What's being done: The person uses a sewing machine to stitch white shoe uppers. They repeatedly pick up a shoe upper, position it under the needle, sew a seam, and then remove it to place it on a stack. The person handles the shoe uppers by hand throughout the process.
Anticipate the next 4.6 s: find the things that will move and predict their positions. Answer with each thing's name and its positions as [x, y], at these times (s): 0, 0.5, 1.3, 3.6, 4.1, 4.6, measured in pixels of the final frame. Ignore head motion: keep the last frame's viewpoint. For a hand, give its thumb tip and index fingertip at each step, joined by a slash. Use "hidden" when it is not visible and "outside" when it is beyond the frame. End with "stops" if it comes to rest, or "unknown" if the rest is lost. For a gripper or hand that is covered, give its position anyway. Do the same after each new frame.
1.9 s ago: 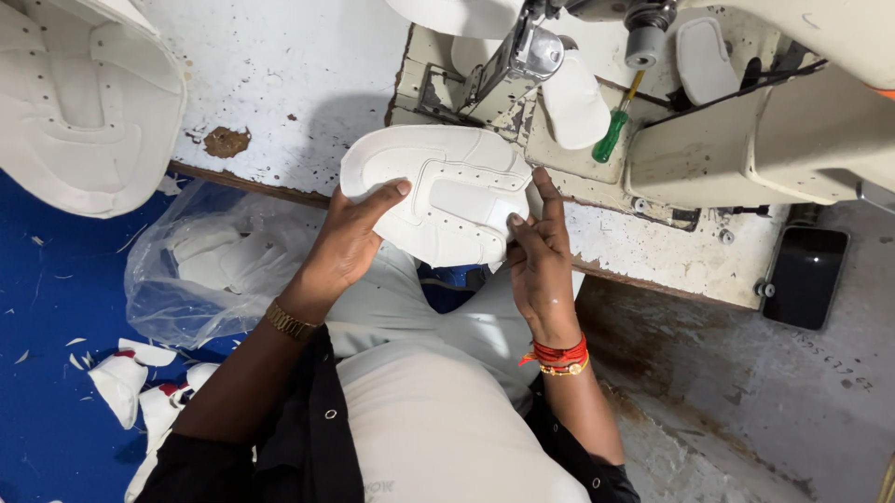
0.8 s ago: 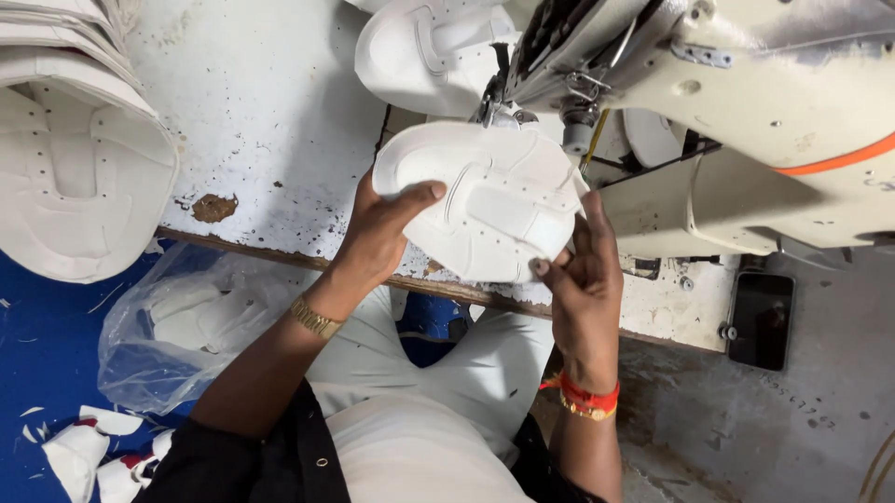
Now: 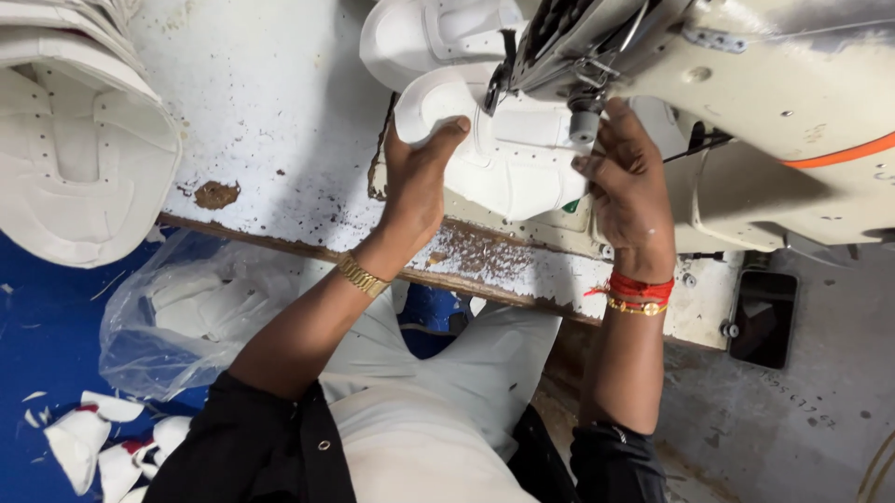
white shoe upper: [489, 144] [492, 143] [496, 148] [497, 131] outside [439, 55]
left hand: [463, 126]/[452, 93] [455, 134]/[439, 104] [455, 135]/[446, 103] [443, 66]/[446, 40] outside [389, 96]/[362, 74]
right hand: [584, 159]/[605, 97] [737, 231]/[770, 212] [749, 262]/[805, 249] unknown

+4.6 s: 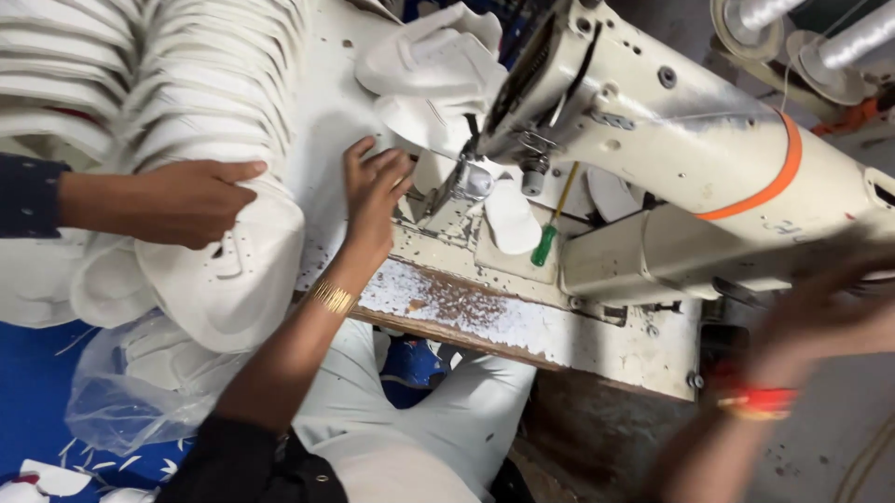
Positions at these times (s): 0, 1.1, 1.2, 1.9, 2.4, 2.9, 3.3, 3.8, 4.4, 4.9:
white shoe upper: hidden hidden hidden [345, 315] [369, 260] [373, 264] [422, 298] [414, 285] stops
white shoe tongue: [512, 217] [526, 316] [516, 315] [486, 313] [511, 311] [511, 317] [548, 314] [509, 309] [460, 301] [448, 296]
left hand: [399, 160]/[376, 142] [290, 189]/[262, 176] [294, 188]/[262, 176] [388, 258]/[360, 238] [381, 372]/[389, 289] [367, 346]/[403, 292] [380, 285]/[396, 262] [386, 277]/[389, 254] stops
right hand: [878, 263]/[857, 287] [532, 336]/[537, 330] [526, 334]/[530, 330] [491, 347]/[505, 329] [527, 338]/[530, 313] [525, 347]/[539, 318] [576, 341]/[598, 310] [530, 329]/[544, 296] [497, 313]/[500, 283] [480, 311]/[494, 275]

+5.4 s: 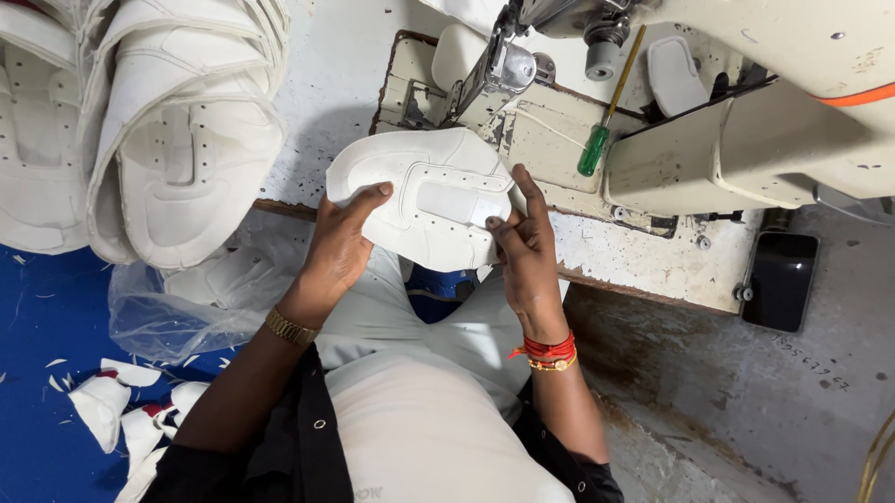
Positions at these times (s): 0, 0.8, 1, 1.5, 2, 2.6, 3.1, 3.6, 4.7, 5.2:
white shoe upper: [422, 196] [482, 152] [495, 108] [494, 80] [502, 71] [512, 74] [507, 65] [514, 77] [504, 65] outside
white shoe tongue: [459, 203] [526, 174] [543, 118] [545, 58] [540, 52] [540, 53] [539, 45] hidden hidden hidden
left hand: [388, 193]/[388, 166] [433, 149]/[435, 103] [452, 95]/[449, 55] [464, 53]/[454, 22] [461, 75]/[443, 39] [463, 75]/[450, 42] [459, 41]/outside [467, 4]/outside [465, 6]/outside outside
right hand: [497, 232]/[517, 172] [547, 227]/[615, 145] [572, 173]/[631, 87] [590, 100]/[618, 26] [694, 135]/[734, 99] [769, 202]/[832, 196] [785, 201]/[852, 188] [782, 205]/[855, 190] unknown

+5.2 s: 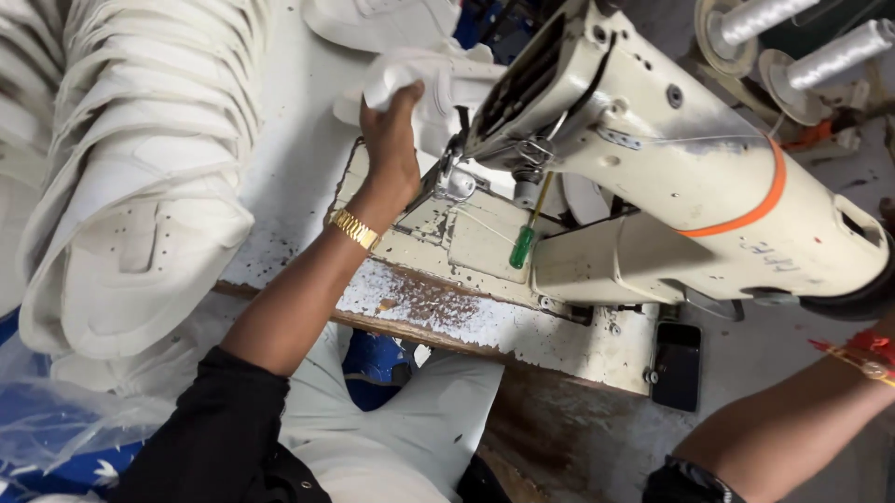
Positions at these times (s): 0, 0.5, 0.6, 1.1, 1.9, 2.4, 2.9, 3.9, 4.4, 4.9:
white shoe upper: [427, 101] [404, 115] [413, 127] stops
white shoe upper with red heel: hidden hidden hidden hidden hidden [1, 183] [304, 269] [361, 274] [391, 300] [396, 305]
white shoe tongue: [583, 198] [583, 198] [583, 198] [534, 264] [464, 358] [415, 404] [444, 361] [477, 330] [496, 321] [444, 317]
left hand: [420, 92]/[408, 82] [365, 120]/[347, 113] [362, 151]/[340, 138] [386, 262]/[369, 230] [220, 226]/[126, 189] outside [345, 244]/[277, 174] [355, 355]/[394, 304] [348, 298]/[355, 273] [372, 301]/[373, 272]

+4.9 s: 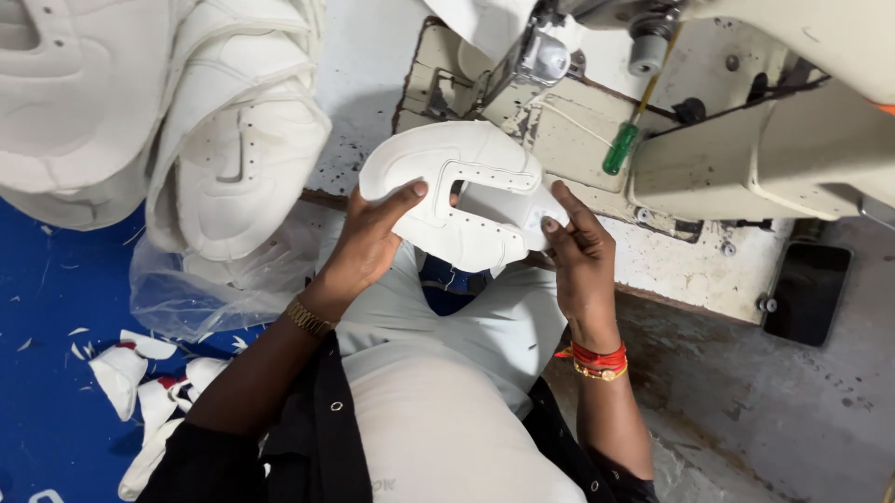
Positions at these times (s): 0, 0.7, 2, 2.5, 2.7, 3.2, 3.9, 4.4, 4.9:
white shoe upper with red heel: [450, 193] [452, 188] [437, 194] [488, 157] [505, 121] [529, 73] [545, 70] [547, 72] [552, 67]
white shoe tongue: [510, 212] [493, 204] [475, 205] [525, 190] [548, 140] [585, 59] [576, 53] [575, 49] [584, 45]
left hand: [420, 187]/[425, 154] [412, 179]/[414, 148] [398, 187]/[401, 159] [425, 161]/[429, 117] [454, 134]/[466, 101] [496, 55]/[492, 38] [495, 67]/[492, 41] [494, 61]/[488, 34] [511, 18]/outside
right hand: [545, 226]/[556, 186] [539, 223]/[543, 183] [496, 244]/[523, 175] [538, 241]/[600, 156] [566, 197]/[632, 106] [627, 106]/[654, 21] [851, 221]/outside [859, 208]/outside [854, 212]/outside

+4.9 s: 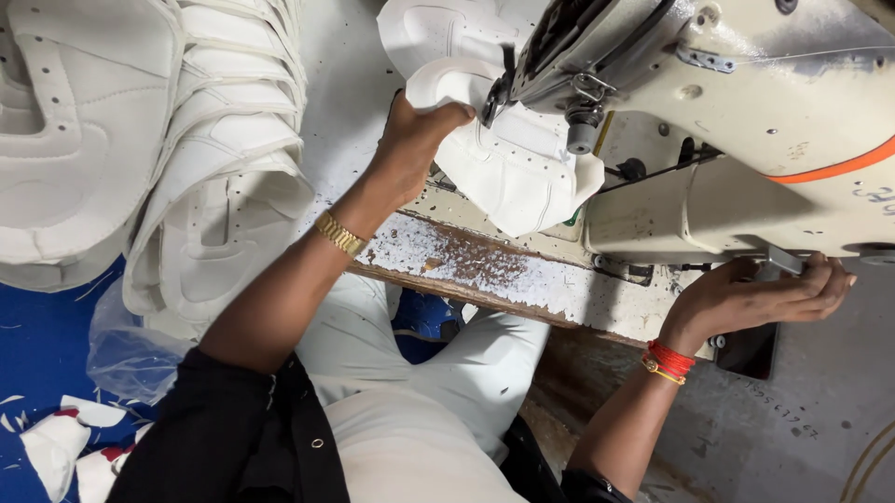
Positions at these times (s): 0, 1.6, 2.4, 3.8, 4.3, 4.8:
white shoe upper with red heel: [503, 151] [508, 157] outside [460, 57] stops
white shoe tongue: hidden hidden hidden [419, 208] [494, 263] [474, 280]
left hand: [469, 112]/[472, 85] [470, 89]/[481, 86] [426, 6]/outside [402, 239]/[403, 234] [295, 192]/[239, 168] [301, 121]/[277, 101]
right hand: [757, 262]/[811, 256] outside unknown

